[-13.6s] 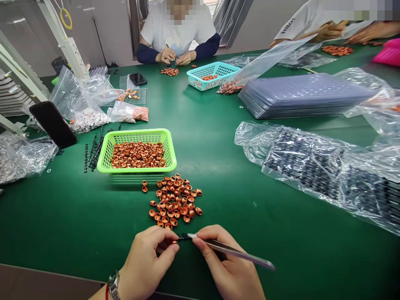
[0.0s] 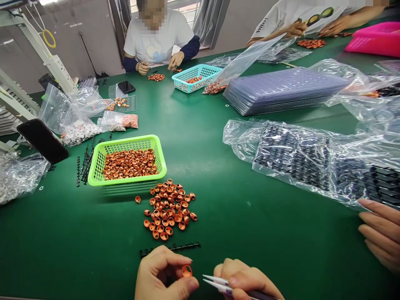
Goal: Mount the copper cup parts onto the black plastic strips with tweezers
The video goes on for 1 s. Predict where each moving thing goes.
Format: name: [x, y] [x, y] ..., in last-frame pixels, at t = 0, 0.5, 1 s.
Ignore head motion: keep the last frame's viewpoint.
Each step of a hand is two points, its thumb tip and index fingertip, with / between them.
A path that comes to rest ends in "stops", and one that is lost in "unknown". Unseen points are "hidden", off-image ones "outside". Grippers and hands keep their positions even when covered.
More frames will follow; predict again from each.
left hand: [200, 284]/[193, 266] [118, 174]/[119, 163] [137, 200]/[140, 202]

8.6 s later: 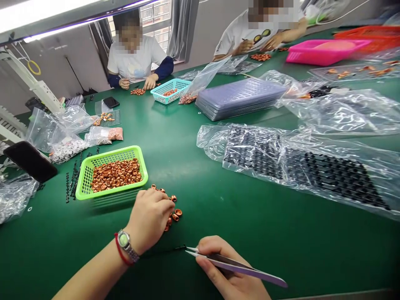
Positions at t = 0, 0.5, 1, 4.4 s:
metal tweezers with white tips: [236, 267] [214, 265] [201, 260] hidden
left hand: [170, 205]/[174, 209] [173, 218]/[176, 221] [157, 270]/[167, 269] outside/[176, 283]
right hand: [200, 254]/[201, 260] [183, 252]/[184, 259] [173, 248]/[176, 260] unknown

